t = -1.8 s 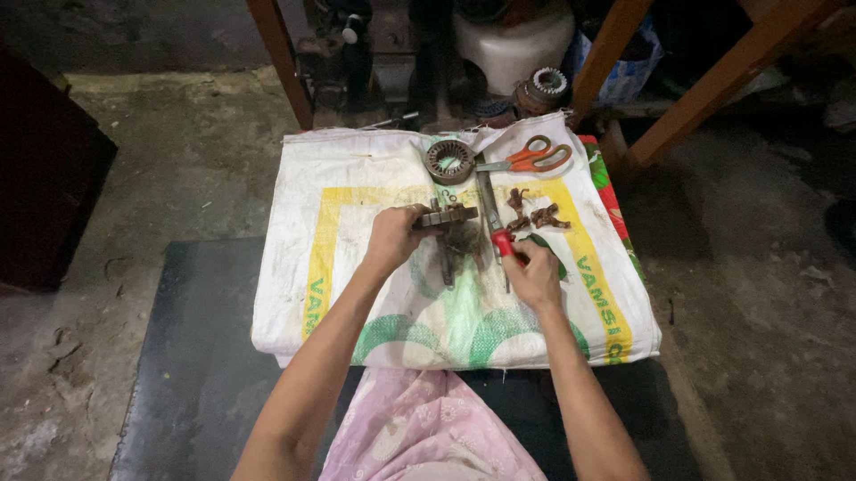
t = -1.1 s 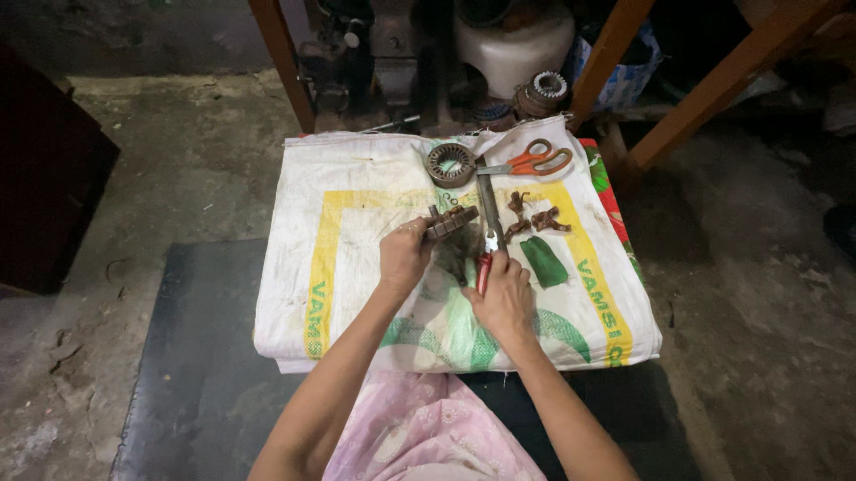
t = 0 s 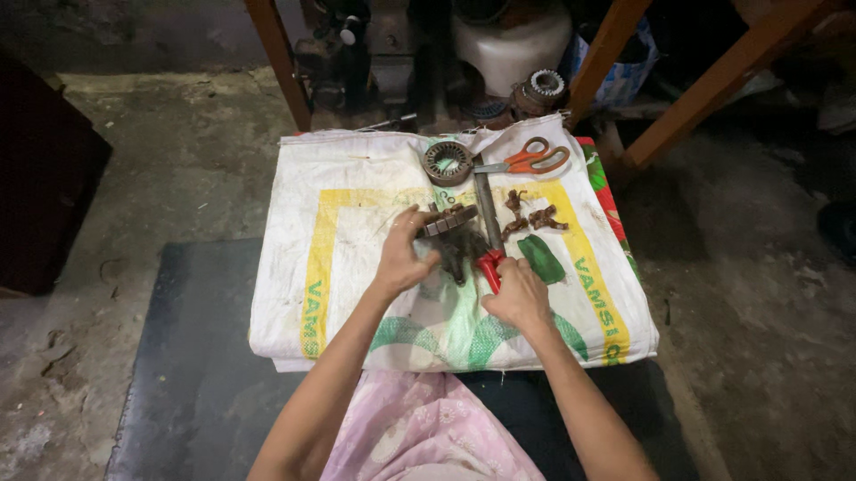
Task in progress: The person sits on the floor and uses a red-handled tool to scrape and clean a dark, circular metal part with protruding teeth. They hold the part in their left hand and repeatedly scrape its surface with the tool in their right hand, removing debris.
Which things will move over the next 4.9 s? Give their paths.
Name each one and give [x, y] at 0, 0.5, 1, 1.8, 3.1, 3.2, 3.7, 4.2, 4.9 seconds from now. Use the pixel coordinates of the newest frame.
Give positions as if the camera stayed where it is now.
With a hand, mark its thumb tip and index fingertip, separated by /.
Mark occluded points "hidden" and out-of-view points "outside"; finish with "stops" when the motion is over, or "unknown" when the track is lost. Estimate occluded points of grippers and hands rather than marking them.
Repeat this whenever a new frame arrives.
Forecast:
dark circular motor stator with copper windings: [447, 220] [447, 223] [451, 227] [448, 218] [447, 232] [445, 232] [445, 232] [443, 214] [430, 211]
red-handled pliers: [490, 263] [494, 246] [490, 275] [490, 275] [496, 249] [497, 248] [504, 248] [499, 256] [476, 257]
left hand: [428, 256]/[430, 219] [421, 207]/[417, 229] [422, 215]/[425, 217] [441, 239]/[420, 196] [437, 250]/[436, 195] [433, 251]/[425, 204] [429, 249]/[425, 233] [428, 220]/[425, 210] [413, 217]/[410, 205]
right hand: [488, 297]/[503, 270] [491, 270]/[507, 254] [481, 210]/[475, 216] [484, 231]/[478, 226] [473, 281]/[501, 251] [477, 281]/[507, 253] [506, 274]/[515, 263] [506, 290]/[499, 277] [480, 281]/[489, 274]

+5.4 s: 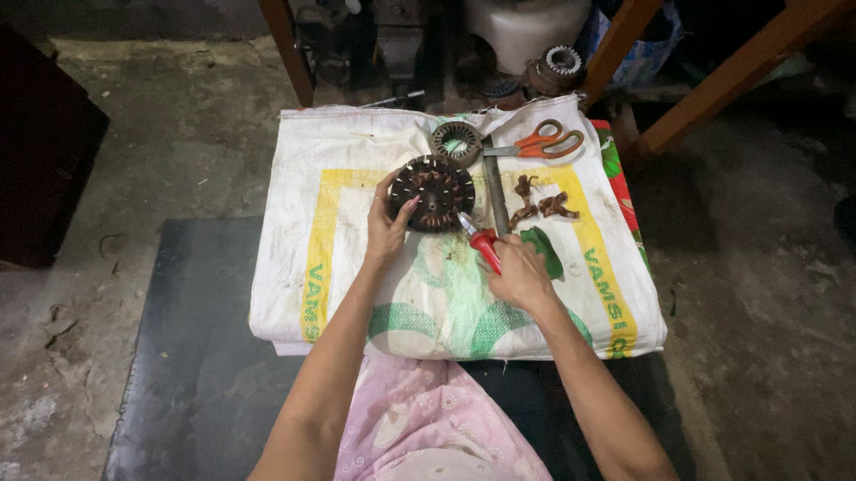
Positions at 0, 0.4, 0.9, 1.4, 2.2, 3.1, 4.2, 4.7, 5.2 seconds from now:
right hand: [495, 273]/[496, 255] [490, 273]/[493, 252] [490, 267]/[492, 248] [491, 263]/[496, 244] [489, 255]/[500, 232] [505, 257]/[508, 232] [507, 256]/[519, 247] [511, 260]/[512, 247] [515, 265]/[514, 253]

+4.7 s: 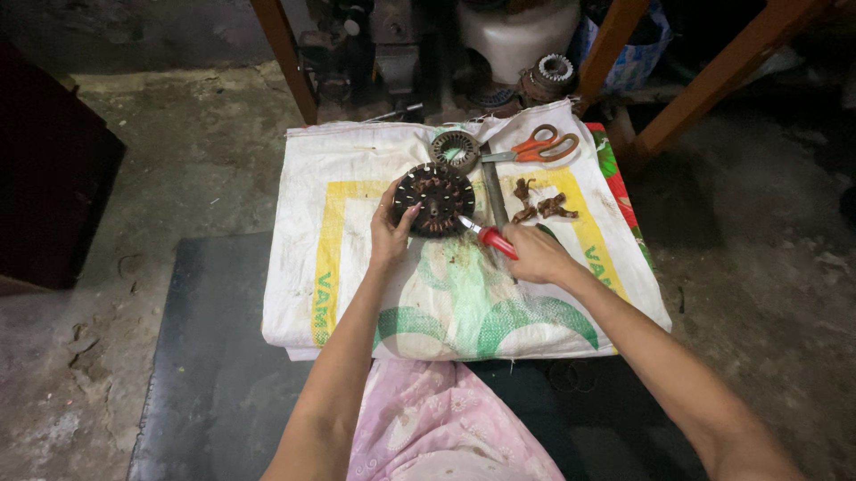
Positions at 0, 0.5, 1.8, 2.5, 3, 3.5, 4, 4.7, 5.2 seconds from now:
right hand: [513, 261]/[514, 248] [518, 266]/[516, 254] [516, 255]/[512, 250] [512, 255]/[512, 243] [510, 254]/[507, 235] [509, 255]/[512, 241] [515, 250]/[513, 240] [493, 259]/[503, 255] [519, 260]/[520, 252]

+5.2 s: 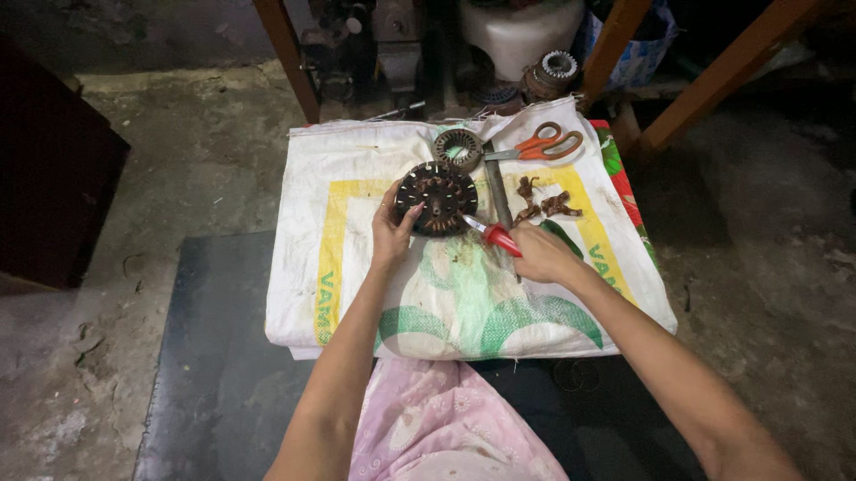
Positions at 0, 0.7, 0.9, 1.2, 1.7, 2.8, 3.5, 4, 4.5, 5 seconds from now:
right hand: [523, 260]/[523, 251] [520, 257]/[517, 245] [523, 258]/[519, 247] [521, 256]/[516, 249] [519, 255]/[516, 235] [518, 257]/[520, 249] [513, 247]/[521, 235] [523, 261]/[520, 245] stops

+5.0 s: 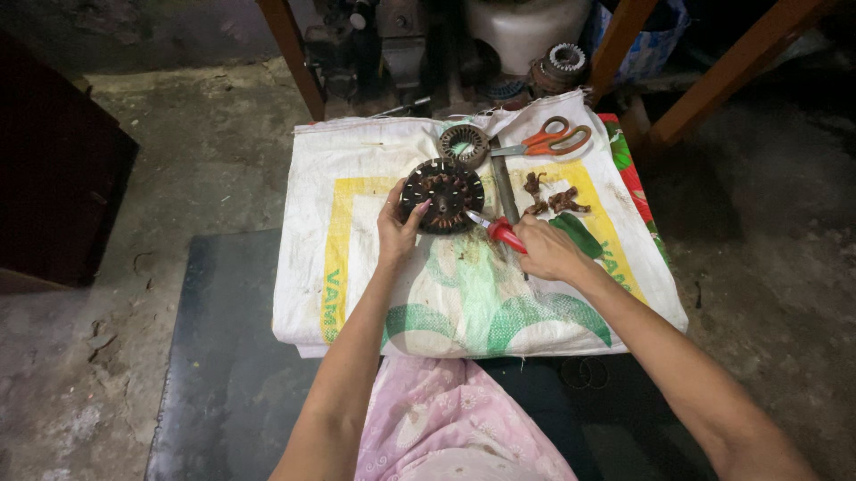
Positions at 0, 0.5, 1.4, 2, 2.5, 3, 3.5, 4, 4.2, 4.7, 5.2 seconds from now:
right hand: [530, 257]/[526, 243] [526, 253]/[526, 242] [513, 252]/[524, 234] [505, 264]/[525, 240] [508, 263]/[528, 240] [514, 260]/[537, 246] [529, 251]/[525, 245] [521, 269]/[517, 263] [536, 243]/[535, 244] [531, 264]/[525, 259] [524, 260]/[516, 257]

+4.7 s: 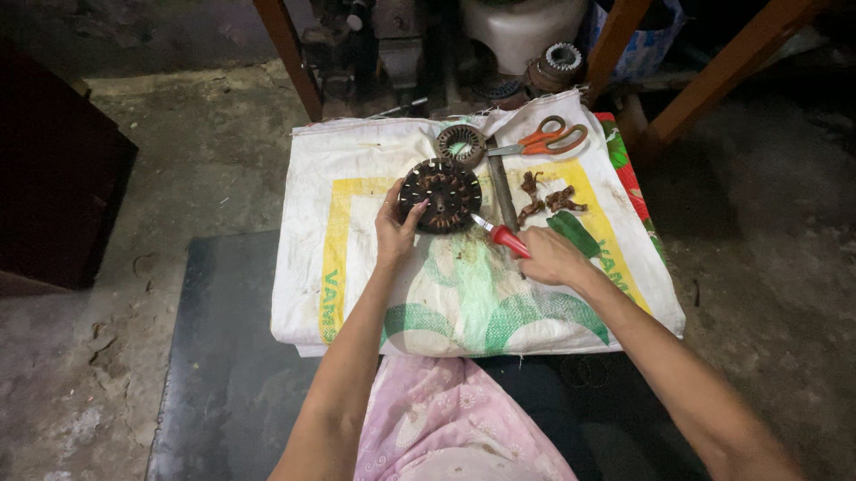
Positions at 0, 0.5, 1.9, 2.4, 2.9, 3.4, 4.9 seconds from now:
right hand: [529, 263]/[523, 258] [522, 259]/[513, 256] [527, 251]/[517, 246] [524, 247]/[526, 245] [525, 247]/[527, 243] [526, 246]/[519, 232] [525, 253]/[521, 218]

